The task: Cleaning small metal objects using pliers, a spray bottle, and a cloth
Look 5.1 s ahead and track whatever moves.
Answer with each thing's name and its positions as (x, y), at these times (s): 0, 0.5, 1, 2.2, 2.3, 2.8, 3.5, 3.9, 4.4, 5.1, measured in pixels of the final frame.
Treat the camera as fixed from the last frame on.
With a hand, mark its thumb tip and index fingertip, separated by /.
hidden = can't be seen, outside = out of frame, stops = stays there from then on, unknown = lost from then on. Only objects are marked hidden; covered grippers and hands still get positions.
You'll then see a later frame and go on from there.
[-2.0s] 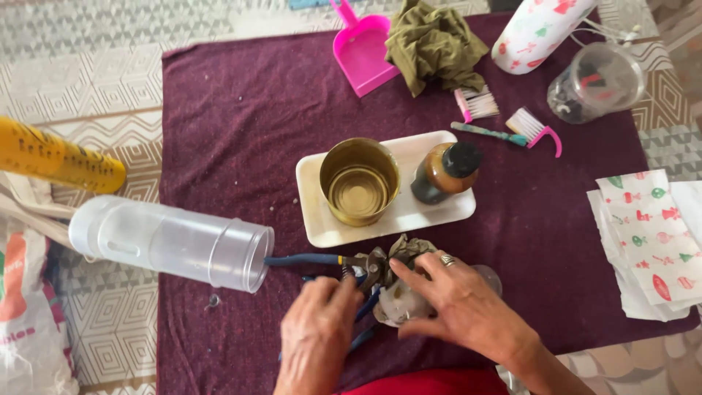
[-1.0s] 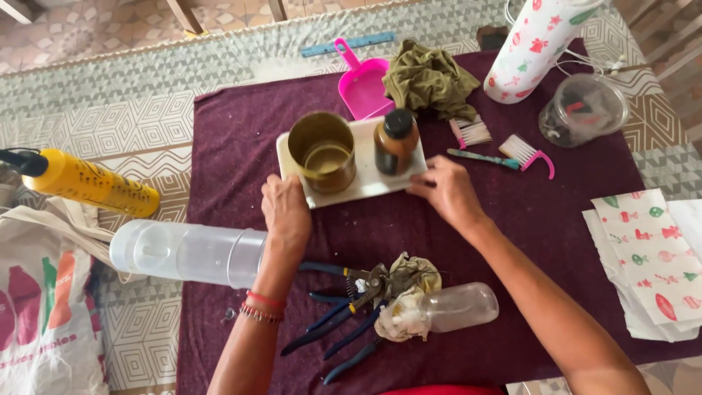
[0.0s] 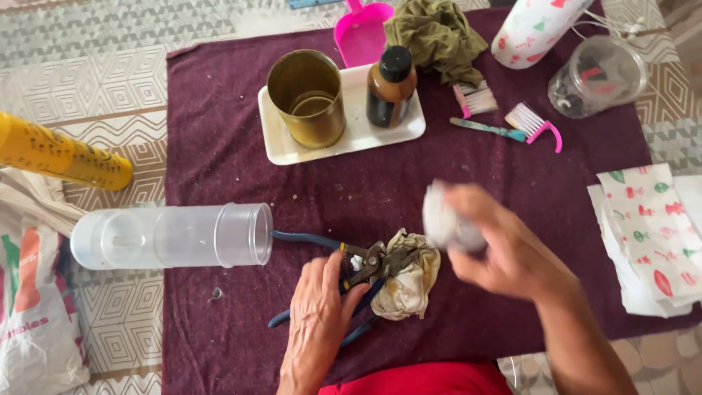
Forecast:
clear spray bottle: (455, 223) (450, 298) (443, 302) (436, 180) stops
stained white rag: (407, 278) (407, 278) (407, 278) (407, 278) (407, 278) (407, 278) (407, 278) (407, 278) (400, 279) (470, 228)
blue-handled nippers with yellow bands: (347, 264) (355, 261) (356, 258) (352, 260) (350, 262) (344, 265) (348, 334) (351, 329) (344, 294) (304, 293)
blue-handled combination pliers: (378, 282) (378, 282) (378, 282) (378, 282) (378, 282) (376, 299) (371, 245) (335, 194) (346, 191) (346, 191)
blue-handled wheeled tile nippers: (363, 326) (363, 326) (363, 326) (363, 326) (363, 326) (363, 326) (363, 326) (363, 326) (363, 326) (361, 308)
left hand: (366, 286)/(342, 254) (372, 279)/(344, 236) (368, 284)/(343, 238) (353, 292)/(356, 277) (357, 293)/(344, 286) (346, 294)/(335, 289) (346, 353)/(339, 347) (344, 357)/(341, 345) (347, 324)/(340, 315) (320, 328)/(301, 323)
right hand: (452, 247)/(444, 203) (426, 277)/(400, 269) (415, 281)/(397, 269) (441, 213)/(482, 168) (451, 239)/(458, 236) (390, 283)/(380, 283) (368, 267)/(359, 211) (337, 210)/(322, 169) (412, 288)/(393, 280) (383, 314)/(373, 296)

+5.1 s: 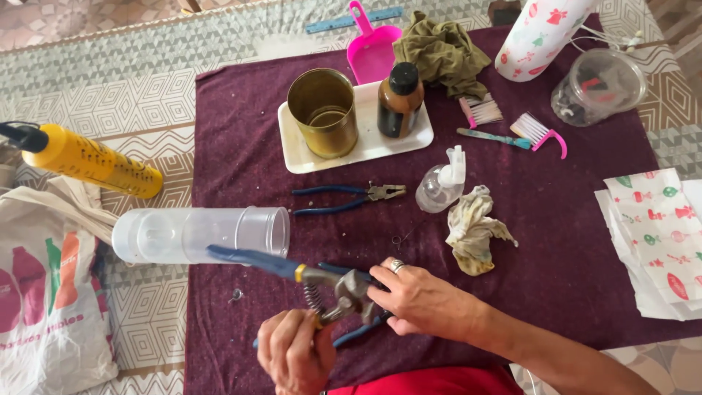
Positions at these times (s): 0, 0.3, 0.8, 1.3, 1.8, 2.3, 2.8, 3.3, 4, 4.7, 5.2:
stained white rag: (475, 229) (475, 229) (475, 229) (459, 241) (424, 252) (394, 221) (468, 309) (459, 303) stops
blue-handled nippers with yellow bands: (316, 292) (321, 298) (351, 257) (368, 257) (365, 257) (365, 257) (350, 272) (362, 269) (356, 254) (355, 246) (357, 253)
blue-handled wheeled tile nippers: (371, 307) (368, 276) (351, 219) (359, 218) stops
thin wire with looped end: (398, 244) hidden hidden hidden hidden hidden hidden hidden hidden (399, 273) (403, 265)
left hand: (331, 322)/(313, 317) (333, 329)/(318, 322) (361, 287)/(349, 281) (375, 289)/(366, 278) (369, 285)/(357, 277) (370, 285)/(358, 275) (364, 287)/(349, 274) (349, 275)/(359, 268) (375, 261)/(364, 249) (384, 266)/(366, 243) (382, 269)/(366, 245)
right hand: (393, 315)/(382, 297) (392, 302)/(383, 286) (373, 232)/(356, 218) (472, 235)/(475, 229) (466, 213)/(462, 212) (407, 255)/(402, 238) (433, 292)/(439, 284) (459, 229)/(449, 222) (443, 235)/(424, 242) (408, 266)/(407, 261) (409, 276)/(409, 271)

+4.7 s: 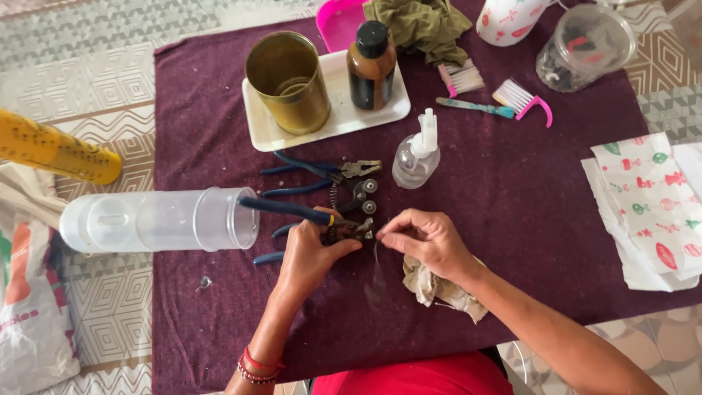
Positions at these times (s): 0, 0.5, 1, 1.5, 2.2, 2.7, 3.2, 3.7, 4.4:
blue-handled nippers with yellow bands: (330, 226) (332, 234) (333, 233) (334, 228) (336, 239) stops
thin wire with looped end: (376, 252) (381, 244) (385, 236) (389, 228) (435, 230) (442, 226) stops
left hand: (362, 247)/(343, 223) (359, 249)/(342, 225) (361, 251)/(345, 225) (360, 245)/(345, 224) (361, 252)/(348, 236) (362, 251)/(353, 228) stops
right hand: (385, 245)/(384, 239) (387, 256)/(387, 250) (374, 275)/(369, 270) (394, 231)/(416, 225) (386, 239)/(394, 234) (384, 241)/(395, 235) (387, 244)/(400, 240) (386, 239)/(398, 238) (383, 235)/(396, 235)

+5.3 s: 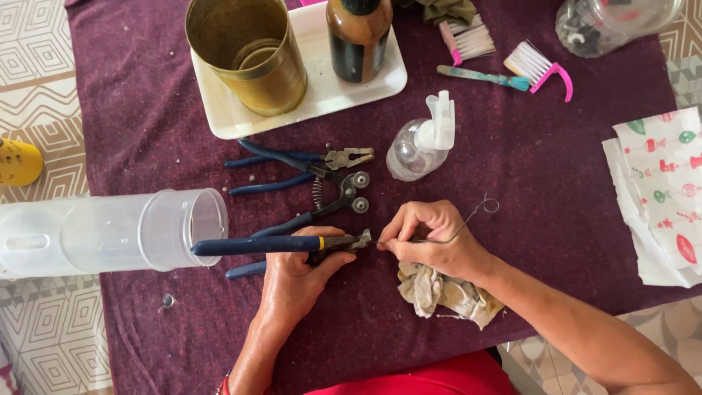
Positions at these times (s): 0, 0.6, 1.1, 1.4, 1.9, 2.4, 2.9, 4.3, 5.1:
blue-handled nippers with yellow bands: (321, 245) (320, 246) (320, 246) (321, 245) (323, 247) (322, 247) (322, 247) (330, 262) (333, 270)
thin wire with looped end: (456, 232) (453, 237) (454, 236) (458, 234) (459, 234) (461, 236) (459, 236) (478, 258) (478, 251)
left hand: (353, 256)/(343, 235) (353, 258)/(343, 238) (354, 256)/(345, 237) (354, 256)/(344, 237) (354, 259)/(346, 240) (353, 260)/(344, 239) (354, 259)/(344, 238) (354, 251)/(356, 241) (348, 256)/(358, 245)
right hand: (388, 245)/(405, 249) (383, 252)/(398, 256) (383, 245)/(398, 252) (385, 245)/(400, 251) (385, 244)/(401, 249) (390, 247)/(407, 251) (385, 249)/(402, 255) (395, 256)/(418, 259) (399, 244)/(421, 248)

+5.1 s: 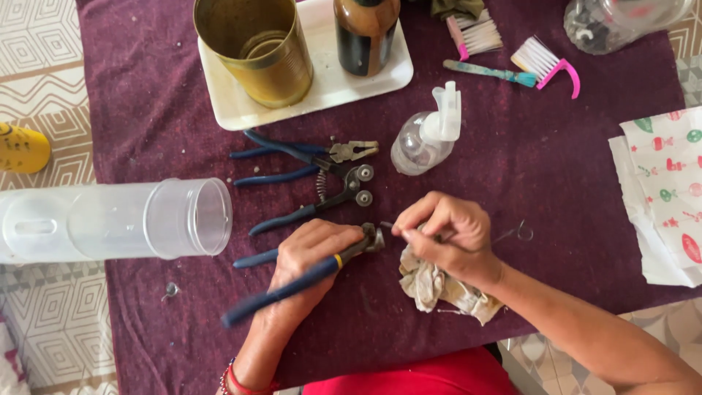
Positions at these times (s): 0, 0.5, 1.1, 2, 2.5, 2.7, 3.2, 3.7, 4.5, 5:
blue-handled nippers with yellow bands: (337, 261) (341, 274) (335, 270) (336, 226) stops
thin wire with looped end: (483, 245) (474, 253) (460, 261) (480, 225) (474, 213) (475, 215) (475, 218) (473, 223) (470, 238) (467, 277)
left hand: (352, 248)/(362, 237) (329, 252)/(337, 244) (294, 277)/(300, 257) (377, 244)/(342, 209) (369, 247)/(349, 209) stops
right hand: (404, 237)/(425, 242) (396, 245)/(411, 254) (386, 247)/(407, 259) (412, 227)/(429, 231) (409, 226)/(428, 224) (408, 226)/(429, 226) (407, 227)/(431, 228) (406, 234)/(429, 234) (400, 253)/(422, 252) (402, 263)/(426, 274)

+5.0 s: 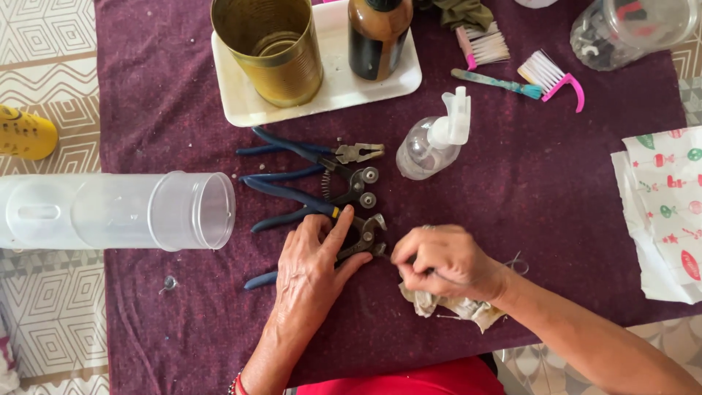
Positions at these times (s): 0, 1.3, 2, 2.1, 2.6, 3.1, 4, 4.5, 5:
stained white rag: (450, 301) (450, 301) (450, 301) (450, 301) (450, 301) (450, 301) (450, 301) (450, 301) (424, 292)
blue-handled nippers with yellow bands: (340, 228) (341, 229) (341, 229) (341, 229) (337, 233) (337, 232) (340, 227) (291, 225) (296, 256)
thin wire with looped end: (466, 282) (460, 271) (448, 298) (448, 298) (452, 283) (453, 283) (468, 277) (399, 184) hidden
left hand: (367, 254)/(349, 208) (367, 255)/(350, 209) (366, 255)/(349, 209) (367, 254)/(350, 208) (347, 267)/(320, 198) (346, 264)/(330, 208) (359, 250)/(356, 220) (271, 252)/(279, 235) (332, 258)/(315, 222)
right hand: (402, 266)/(425, 278) (391, 243)/(412, 257) (391, 248)/(416, 268) (389, 248)/(415, 269) (387, 245)/(418, 266) (389, 249)/(415, 264) (410, 236)/(432, 257) (411, 225)/(411, 202) (399, 303)/(416, 303)

